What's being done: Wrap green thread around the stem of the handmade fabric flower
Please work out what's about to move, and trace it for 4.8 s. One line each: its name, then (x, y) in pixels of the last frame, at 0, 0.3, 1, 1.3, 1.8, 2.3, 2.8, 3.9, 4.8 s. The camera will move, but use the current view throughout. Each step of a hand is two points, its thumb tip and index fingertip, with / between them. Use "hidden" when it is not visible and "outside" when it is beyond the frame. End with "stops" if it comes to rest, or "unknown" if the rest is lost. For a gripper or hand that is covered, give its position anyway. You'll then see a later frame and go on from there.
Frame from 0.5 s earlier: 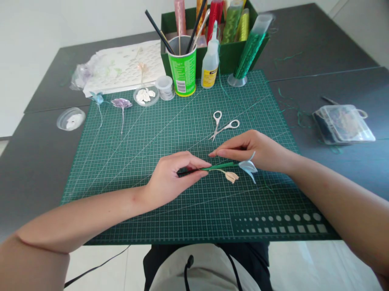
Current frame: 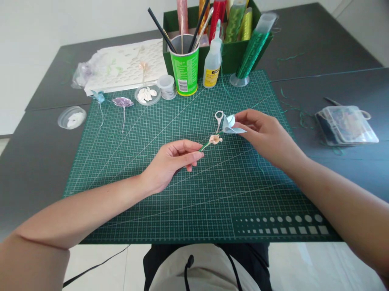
blue and peach fabric flower with green stem: (216, 137) (213, 133) (228, 178) (232, 189) (234, 183) (225, 153) (207, 125) hidden (202, 102)
thin green thread: (259, 162) (247, 164) (212, 170) (212, 162) (211, 163) (211, 153) (212, 138) hidden hidden
left hand: (204, 157)/(203, 150) (202, 153)/(201, 148) (211, 185)/(214, 185) (212, 193)/(214, 192) (212, 189)/(210, 187) (211, 171)/(211, 161) (198, 145)/(200, 141) unknown
right hand: (229, 125)/(229, 129) (213, 159)/(201, 150) (228, 166)/(210, 165) (219, 149)/(208, 150) (217, 150)/(210, 154) (220, 147)/(218, 154) (228, 127)/(221, 137) (264, 96)/(272, 83) (195, 120)/(198, 115)

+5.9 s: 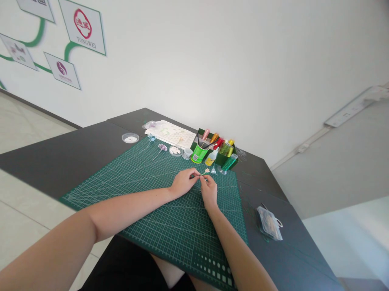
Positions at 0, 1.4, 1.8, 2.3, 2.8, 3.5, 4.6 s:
blue and peach fabric flower with green stem: (206, 172) (204, 170) (204, 173) (215, 194) (218, 202) (219, 199) (217, 205)
left hand: (199, 177)/(201, 178) (197, 174)/(196, 176) (197, 176)/(195, 178) (204, 192)/(205, 193) (206, 198)/(205, 200) stops
right hand: (198, 176)/(198, 175) (198, 177)/(199, 176) (200, 178)/(202, 185) (221, 174)/(216, 173) (219, 175)/(216, 175) stops

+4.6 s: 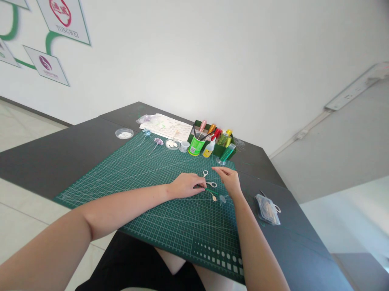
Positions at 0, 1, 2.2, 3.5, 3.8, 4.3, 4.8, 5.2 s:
blue and peach fabric flower with green stem: (215, 196) (215, 194) (207, 168) (195, 151) (203, 156) (208, 165) stops
left hand: (204, 190)/(204, 190) (204, 190)/(205, 189) (197, 169)/(199, 167) (193, 158)/(193, 156) (199, 164)/(198, 162) (205, 172)/(205, 171) stops
right hand: (214, 167)/(213, 165) (211, 169)/(211, 168) (213, 177)/(206, 181) (276, 176)/(276, 176) (259, 172)/(273, 165) (205, 168)/(200, 165) (205, 168)/(200, 169) (203, 170)/(201, 169)

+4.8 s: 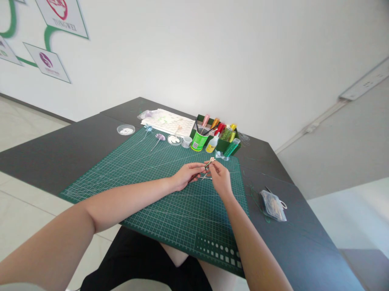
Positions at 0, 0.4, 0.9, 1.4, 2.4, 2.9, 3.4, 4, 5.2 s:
small white-handled scissors: (206, 177) (206, 177) (206, 177) (206, 177) (206, 177) (209, 177) (213, 175) (224, 177) (220, 171)
right hand: (208, 163)/(203, 165) (206, 166)/(203, 165) (205, 166)/(205, 168) (204, 163)/(204, 168) (218, 176)/(209, 166) (215, 179)/(206, 173) (213, 178)/(215, 175) (230, 180)/(227, 173) (224, 176)/(222, 168)

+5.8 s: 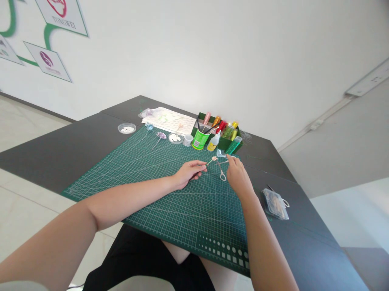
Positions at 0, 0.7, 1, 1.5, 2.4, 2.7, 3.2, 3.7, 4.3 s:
blue and peach fabric flower with green stem: (213, 159) (211, 152) (214, 158) (210, 153) (209, 152) (203, 152) (204, 152) (202, 151) (201, 151)
small white-handled scissors: (222, 168) (219, 164) (228, 158) (239, 159) (214, 173) (212, 165) (209, 166) (205, 165) (205, 164)
left hand: (208, 168)/(208, 165) (206, 163)/(206, 161) (209, 168)/(207, 167) (205, 163)/(205, 161) (205, 163)/(204, 161) (202, 161)/(202, 160) stops
right hand: (230, 168)/(224, 156) (236, 162)/(231, 157) (243, 158)/(240, 152) (236, 158)/(235, 155) (207, 178)/(211, 179) (213, 169)/(214, 167) (212, 170)/(213, 169) (209, 169)/(210, 168) (206, 172)/(209, 169)

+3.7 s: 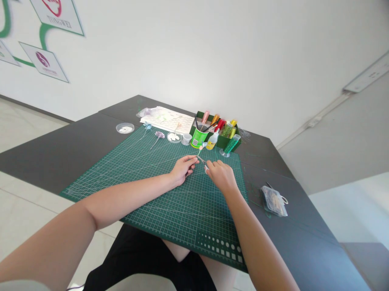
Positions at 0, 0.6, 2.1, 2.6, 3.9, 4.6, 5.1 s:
right hand: (207, 167)/(209, 166) (205, 170)/(208, 167) (202, 168)/(205, 169) (204, 168)/(206, 169) (197, 173)/(201, 171) (200, 169)/(204, 169) (200, 168)/(203, 170)

